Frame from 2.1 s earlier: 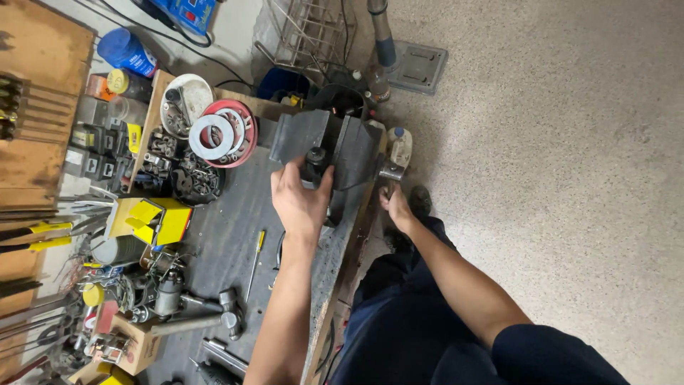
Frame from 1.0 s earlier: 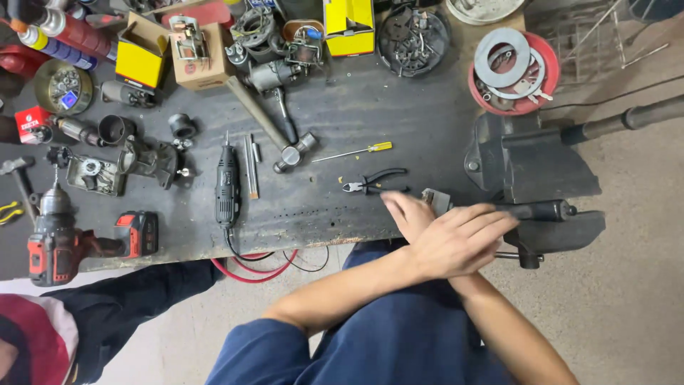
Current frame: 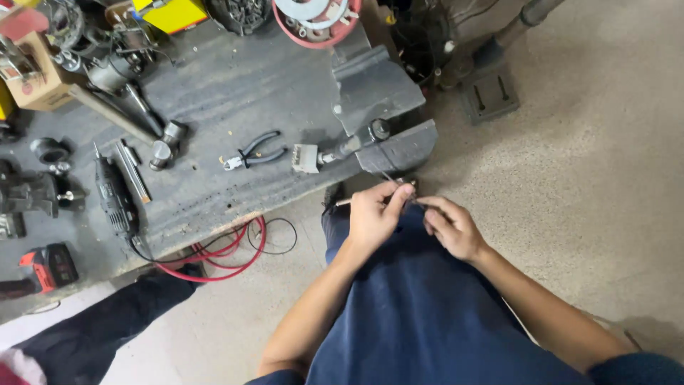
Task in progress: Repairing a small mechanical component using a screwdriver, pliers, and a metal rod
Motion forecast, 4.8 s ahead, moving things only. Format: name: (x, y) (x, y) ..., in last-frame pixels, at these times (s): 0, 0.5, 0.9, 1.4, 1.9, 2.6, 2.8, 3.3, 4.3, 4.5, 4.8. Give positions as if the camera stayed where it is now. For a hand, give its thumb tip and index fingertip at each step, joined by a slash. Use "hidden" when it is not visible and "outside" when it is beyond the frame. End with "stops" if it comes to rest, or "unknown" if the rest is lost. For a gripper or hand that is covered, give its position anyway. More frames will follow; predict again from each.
yellow-handled screwdriver: (404, 189) (421, 177) (425, 166) (426, 175) (442, 144) (429, 175) (436, 170) (428, 181) (426, 193) (421, 194) (414, 198)
left hand: (411, 189)/(408, 204) (428, 169)/(431, 189) (434, 181)/(438, 198) (429, 179)/(415, 210) (434, 178)/(427, 191) (429, 158)/(432, 179) (429, 152)/(436, 170) (443, 158)/(444, 184) (428, 161)/(437, 182) (423, 160)/(436, 187) (414, 162)/(429, 193)
right hand: (432, 212)/(419, 201) (447, 188)/(430, 179) (453, 175)/(436, 167) (445, 182)/(430, 173) (462, 148)/(466, 134) (476, 181)/(472, 200) (493, 167)/(479, 186) (465, 196)/(469, 191) (479, 205)/(476, 225) (475, 208)/(471, 229) (466, 212)/(463, 233)

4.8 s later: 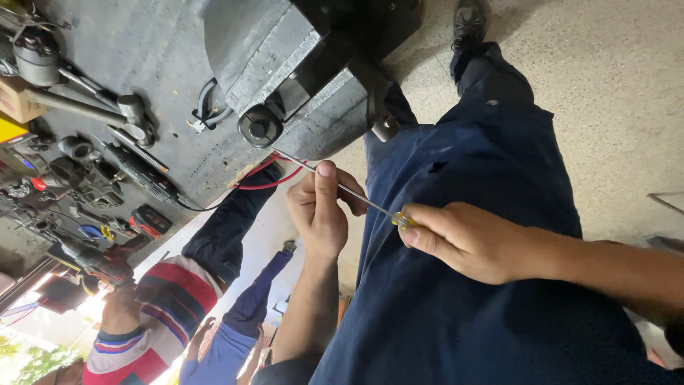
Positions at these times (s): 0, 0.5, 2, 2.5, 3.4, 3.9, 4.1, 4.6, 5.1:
yellow-handled screwdriver: (351, 192) (350, 193) (344, 199) (356, 172) (297, 142) (283, 147) (262, 165) (358, 82) (362, 109)
left hand: (323, 162)/(360, 195) (323, 158)/(359, 191) (303, 165)/(332, 173) (302, 151)/(337, 156) (326, 184)/(274, 146) (345, 177)/(372, 115) (214, 64)/(285, 155) (478, 31)/(474, 12) (491, 85)/(495, 91)
right hand: (402, 232)/(406, 250) (391, 228)/(409, 255) (377, 243)/(381, 231) (411, 203)/(386, 174) (404, 158)/(343, 49) (321, 327)/(198, 217) (345, 306)/(190, 156) (324, 258)/(325, 220) outside/(405, 82)

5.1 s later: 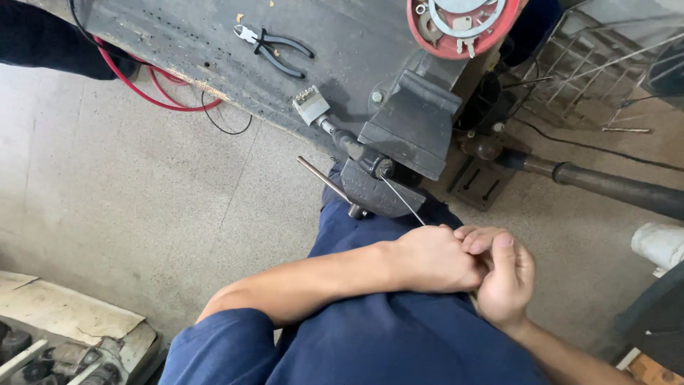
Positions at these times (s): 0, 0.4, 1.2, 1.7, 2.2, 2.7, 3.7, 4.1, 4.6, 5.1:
yellow-handled screwdriver: (421, 221) (464, 233) (448, 180) (450, 181) (436, 187) (440, 176) (476, 166) (468, 168) (461, 170) (447, 182)
black stalk switch with grey connector: (344, 140) (344, 140) (344, 140) (344, 140) (344, 140) (344, 140) (344, 140) (313, 103) (352, 153) (353, 156)
left hand: (466, 270)/(460, 271) (532, 284)/(527, 286) (524, 225)/(528, 227) (524, 228)/(522, 230) (521, 227)/(512, 229) (524, 233)/(508, 234) (451, 173)/(433, 136) (372, 176)/(346, 166) (376, 181)/(386, 141) (382, 179)/(386, 143)
right hand: (503, 237)/(474, 250) (507, 304)/(514, 283) (493, 207)/(494, 169) (499, 199)/(502, 181) (511, 195)/(484, 194) (509, 185)/(483, 185) (492, 197)/(489, 179) (306, 101)/(370, 106) (533, 154)/(512, 155) (468, 190)/(466, 188)

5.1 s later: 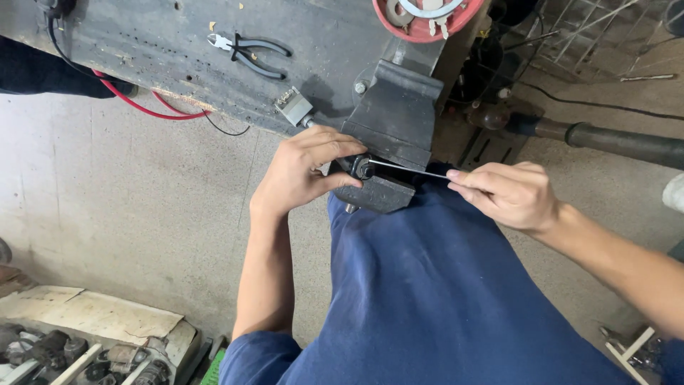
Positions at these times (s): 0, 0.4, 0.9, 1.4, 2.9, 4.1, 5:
yellow-handled screwdriver: (436, 175) (434, 154) (438, 159) (441, 164) (433, 171) (424, 183) hidden
left hand: (365, 185)/(364, 150) (359, 189)/(360, 148) (360, 189)/(363, 150) (360, 187)/(361, 147) (363, 186)/(365, 154) (361, 188)/(363, 151) (355, 194)/(360, 154)
right hand: (459, 182)/(457, 180) (471, 154)/(453, 147) (430, 153)/(436, 154) (467, 171)/(458, 164) (449, 178)/(452, 176) (470, 198)/(444, 177) (390, 215)/(401, 213)

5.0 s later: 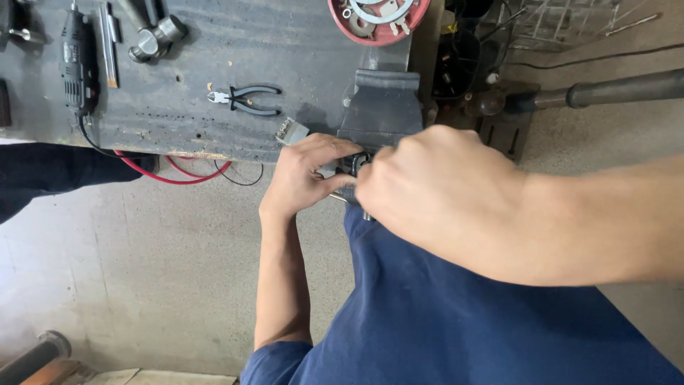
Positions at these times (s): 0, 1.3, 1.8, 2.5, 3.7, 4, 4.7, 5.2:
yellow-handled screwdriver: hidden hidden (422, 220) (387, 238) hidden hidden (472, 210) (323, 228)
black stalk switch with grey connector: (342, 161) (291, 139) (344, 163) (337, 160) (329, 148) (331, 149) (323, 151) (245, 141)
metal vise handle rod: (339, 198) (339, 198) (339, 198) (339, 198) (370, 210) (414, 199) (414, 205) (281, 210)
left hand: (362, 186)/(358, 148) (337, 167)/(347, 143) (351, 175)/(357, 148) (334, 160)/(328, 125) (331, 165)/(333, 150) (331, 167)/(334, 152) (319, 166)/(317, 149) (247, 160)/(243, 148)
right hand: (394, 186)/(404, 183) (323, 171)/(326, 151) (446, 235)/(438, 221) (388, 243)/(393, 241) (391, 175)/(385, 174) (412, 204)/(413, 209) (477, 214)/(465, 200) (320, 234)/(292, 235)

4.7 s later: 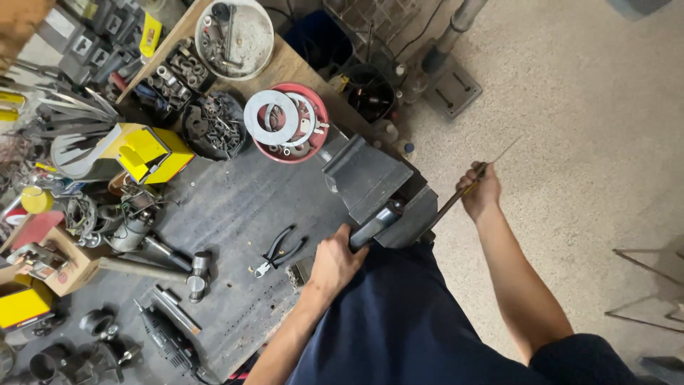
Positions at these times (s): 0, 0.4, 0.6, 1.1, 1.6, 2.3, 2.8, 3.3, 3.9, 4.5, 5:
yellow-handled screwdriver: (489, 165) (412, 286) (364, 304) (220, 359) (170, 355) (199, 338) (168, 366) (148, 378) (185, 333) (153, 378) (174, 366)
black stalk switch with grey connector: (358, 237) (311, 284) (268, 317) outside (193, 371) (173, 359) (173, 353) (165, 357) (167, 361) (166, 356) (171, 352)
metal vise handle rod: (449, 204) (378, 300) (363, 306) (275, 333) stops
left hand: (366, 249)/(354, 240) (324, 294)/(314, 289) (289, 330)/(275, 326) outside/(226, 383) outside/(201, 361) (167, 357)/(152, 337) (161, 344)/(139, 332) (145, 345)/(125, 342) (152, 355)/(133, 347) (148, 351)/(133, 342) (147, 347)/(132, 341)
right hand: (495, 163)/(477, 164) (414, 291)/(398, 311) (361, 315)/(348, 321) outside/(228, 366) outside/(186, 357) (218, 342)/(205, 336) (185, 364)/(176, 366) (170, 383)/(161, 373) (195, 322)/(192, 321) (186, 377)/(179, 375) (202, 369)/(179, 358)

